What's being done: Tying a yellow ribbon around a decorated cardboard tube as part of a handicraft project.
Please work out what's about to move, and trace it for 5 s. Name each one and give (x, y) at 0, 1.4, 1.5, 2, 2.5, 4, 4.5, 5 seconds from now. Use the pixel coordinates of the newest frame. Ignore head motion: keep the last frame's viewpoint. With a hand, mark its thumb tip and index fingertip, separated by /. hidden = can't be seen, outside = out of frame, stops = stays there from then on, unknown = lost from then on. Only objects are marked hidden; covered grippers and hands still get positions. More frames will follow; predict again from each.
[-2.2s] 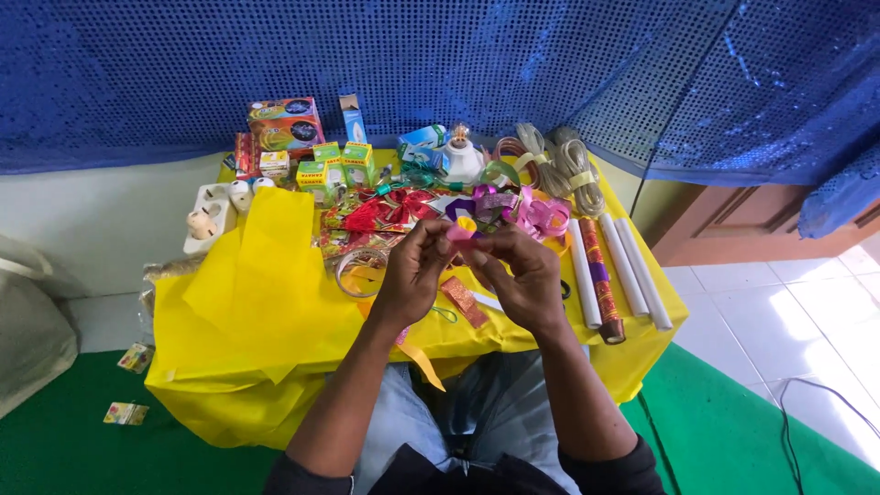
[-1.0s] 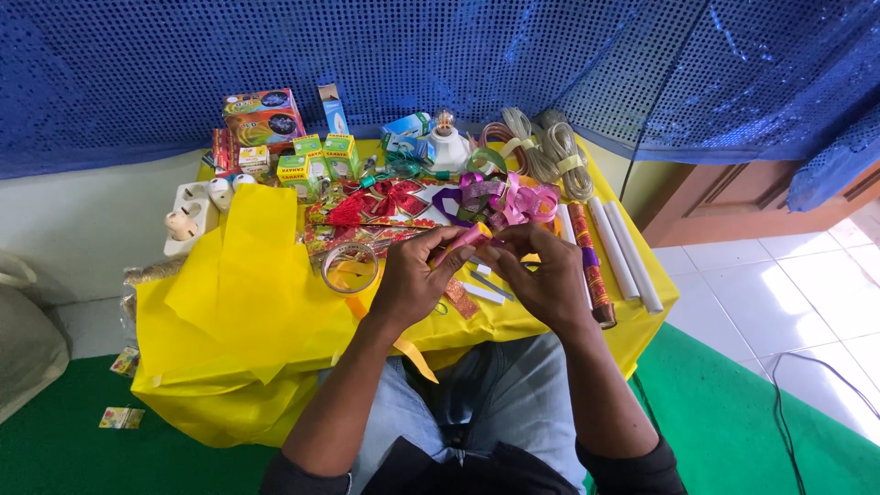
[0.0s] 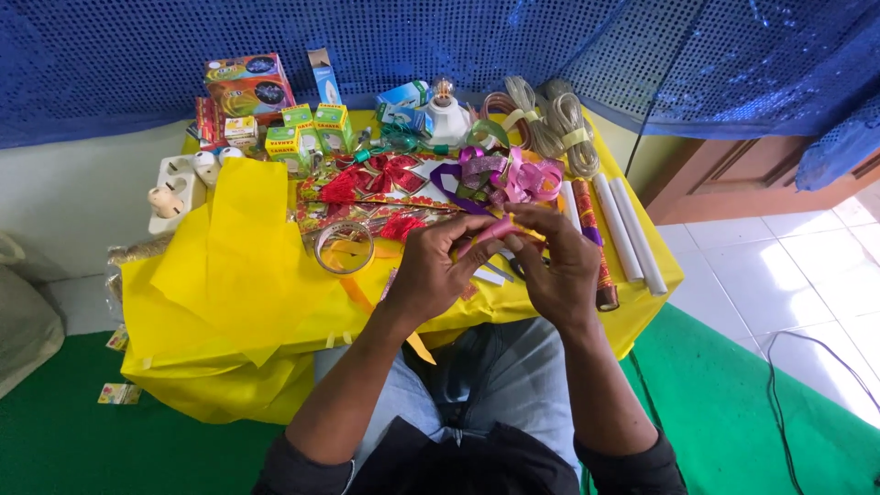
pink decorated cardboard tube with yellow ribbon: (481, 238) (454, 264) (454, 265) (455, 266) stops
left hand: (496, 241)/(502, 223) (351, 312)/(356, 300) (340, 321)/(344, 309) (357, 343)/(354, 338) (329, 312)/(333, 311) (468, 251)/(466, 236) (456, 250)/(463, 236) (459, 256)/(461, 250)
right hand: (510, 236)/(515, 216) (482, 230)/(484, 217) (483, 230)/(486, 219) (480, 232)/(488, 221) (484, 228)/(489, 217) (482, 231)/(484, 221) (478, 236)/(477, 226) (481, 234)/(482, 220)

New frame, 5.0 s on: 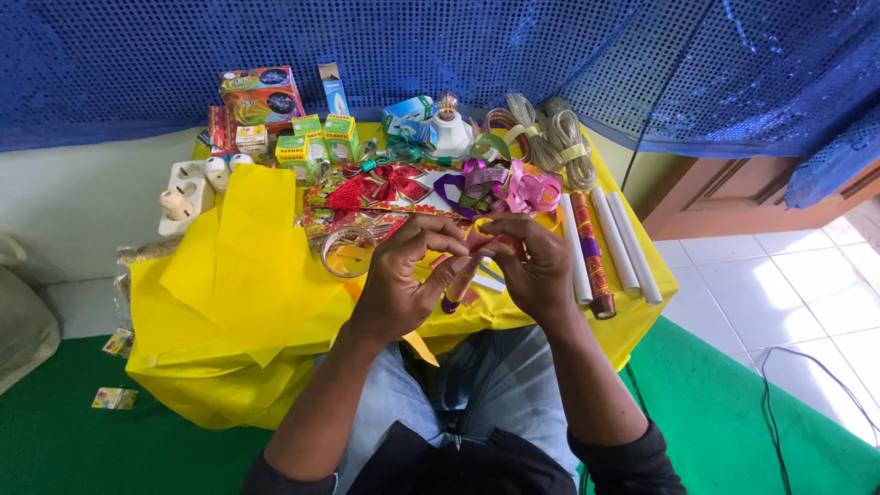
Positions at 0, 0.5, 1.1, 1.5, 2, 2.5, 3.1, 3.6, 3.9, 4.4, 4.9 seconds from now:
pink decorated cardboard tube with yellow ribbon: (465, 271) (468, 263) (467, 264) (465, 262) (466, 263) (467, 264) (468, 267) (472, 266) (477, 253) (477, 239) (490, 240)
left hand: (465, 258)/(467, 253) (473, 262)/(473, 253) (473, 260)/(475, 254) (470, 249)/(470, 242) (473, 249)/(474, 246) (476, 249)/(472, 246) (476, 259)/(472, 239) (477, 268)/(467, 230) (492, 265)/(471, 232) (476, 250)/(452, 212) (471, 246)/(459, 235)
right hand: (484, 239)/(486, 226) (484, 239)/(499, 220) (489, 239)/(499, 238) (489, 238)/(488, 235) (491, 239)/(488, 237) (496, 239)/(490, 240) (485, 256)/(496, 244) (486, 257)/(497, 241) (485, 254)/(495, 228) (505, 239)/(505, 235) (507, 239)/(508, 226)

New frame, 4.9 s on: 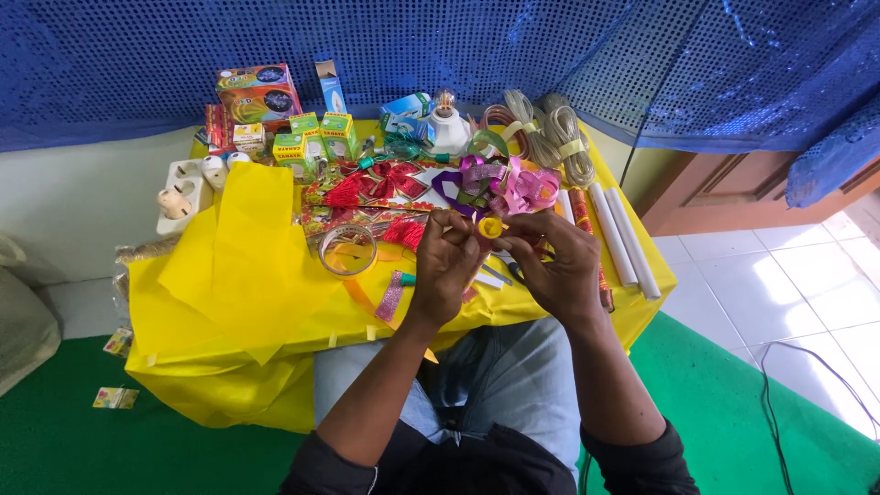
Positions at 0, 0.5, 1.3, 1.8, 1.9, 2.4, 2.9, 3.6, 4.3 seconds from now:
pink decorated cardboard tube with yellow ribbon: (485, 235) (486, 238) (483, 240) (482, 241) (480, 244) (483, 250) (484, 248) (482, 251) (490, 255)
left hand: (467, 241)/(455, 230) (481, 252)/(474, 230) (482, 250)/(485, 228) (483, 256)/(499, 238) (495, 258)/(502, 240) (504, 264)/(505, 246) (491, 266)/(499, 233) (487, 265)/(505, 233) (496, 276)/(513, 223)
right hand: (502, 234)/(503, 221) (499, 242)/(498, 231) (505, 236)/(507, 227) (492, 242)/(519, 204) (490, 242)/(514, 207) (491, 254)/(501, 222) (505, 242)/(502, 231) (518, 251)/(525, 238) (513, 292)/(508, 254)

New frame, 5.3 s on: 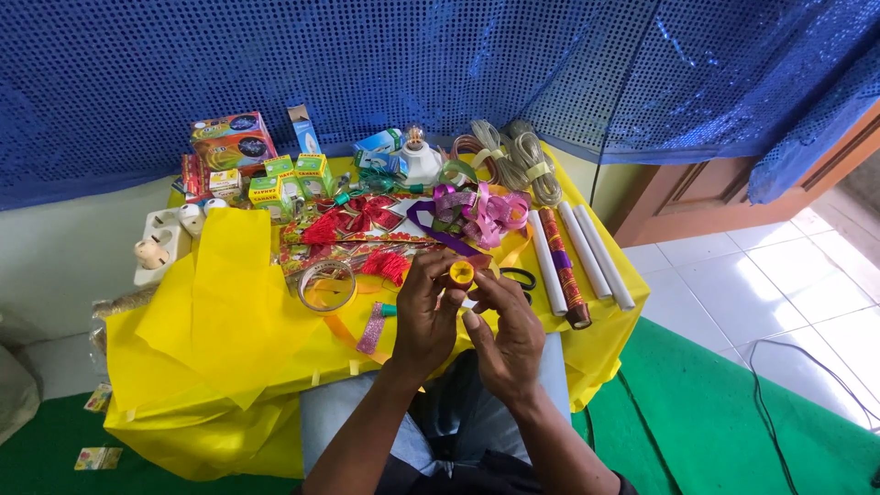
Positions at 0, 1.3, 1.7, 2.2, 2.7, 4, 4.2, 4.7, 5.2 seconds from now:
pink decorated cardboard tube with yellow ribbon: (461, 276) (449, 280) (455, 283) (453, 280) (448, 278) (438, 283) (438, 286) (447, 291) (447, 293)
left hand: (459, 291)/(458, 260) (465, 289)/(461, 266) (470, 296)/(466, 267) (461, 293)/(459, 256) (462, 288)/(447, 258) (454, 291)/(439, 265) (454, 294)/(440, 267) (462, 303)/(445, 273) (467, 309)/(449, 276)
right hand: (470, 312)/(475, 275) (480, 292)/(491, 266) (477, 285)/(480, 267) (474, 280)/(474, 268) (472, 280)/(472, 277) (475, 302)/(475, 300) (469, 316)/(466, 301) (461, 328)/(463, 288) (451, 329)/(460, 282)

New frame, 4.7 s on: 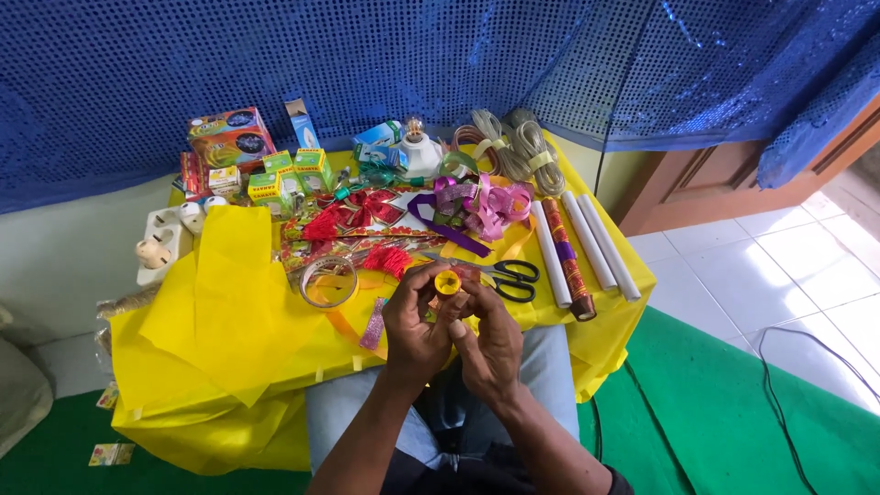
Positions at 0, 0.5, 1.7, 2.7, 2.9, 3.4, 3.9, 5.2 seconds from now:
pink decorated cardboard tube with yellow ribbon: (447, 286) (446, 288) (433, 291) (446, 284) (436, 284) (426, 300) stops
left hand: (462, 298)/(444, 268) (467, 304)/(448, 271) (454, 300)/(448, 282) (474, 305)/(446, 272) (470, 308)/(437, 272) (455, 313)/(432, 279) (457, 305)/(434, 277) (438, 296)/(426, 267)
right hand: (462, 323)/(463, 283) (452, 325)/(460, 277) (471, 295)/(470, 274) (472, 281)/(464, 283) (489, 285)/(478, 283) (471, 298)/(473, 274) (457, 320)/(472, 271) (464, 293)/(493, 249)

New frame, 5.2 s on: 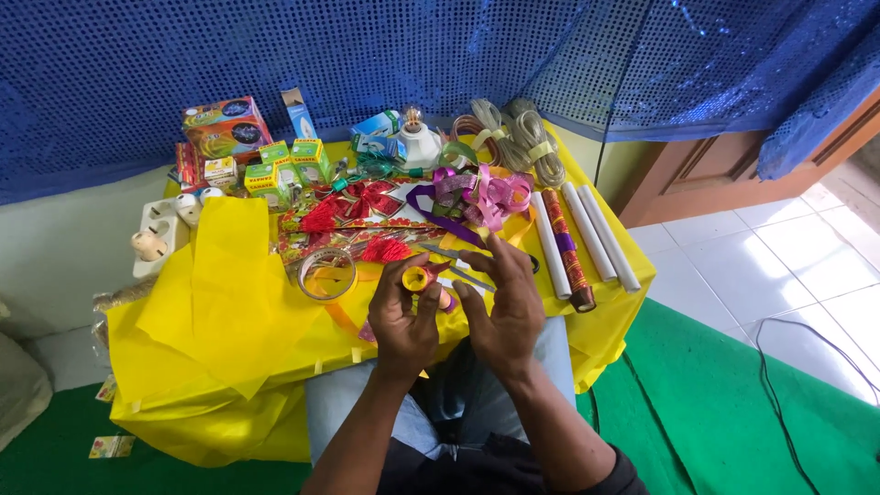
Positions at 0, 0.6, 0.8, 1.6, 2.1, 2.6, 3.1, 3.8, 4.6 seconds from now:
pink decorated cardboard tube with yellow ribbon: (430, 289) (427, 287) (424, 289) (405, 264) (429, 261) (435, 258) (434, 262) (430, 276) (438, 264)
left hand: (437, 287)/(425, 258) (426, 285)/(405, 252) (416, 282)/(404, 252) (375, 246)/(374, 228) (375, 248)/(372, 231) (392, 249)/(378, 221) (390, 255)/(376, 224) (391, 261)/(387, 242) (390, 255)/(382, 238)
right hand: (463, 284)/(492, 240) (450, 274)/(472, 238) (446, 273)/(470, 235) (425, 257)/(449, 214) (421, 269)/(438, 216) (428, 266)/(444, 220) (431, 269)/(442, 230) (426, 248)/(438, 200) (406, 251)/(402, 217)

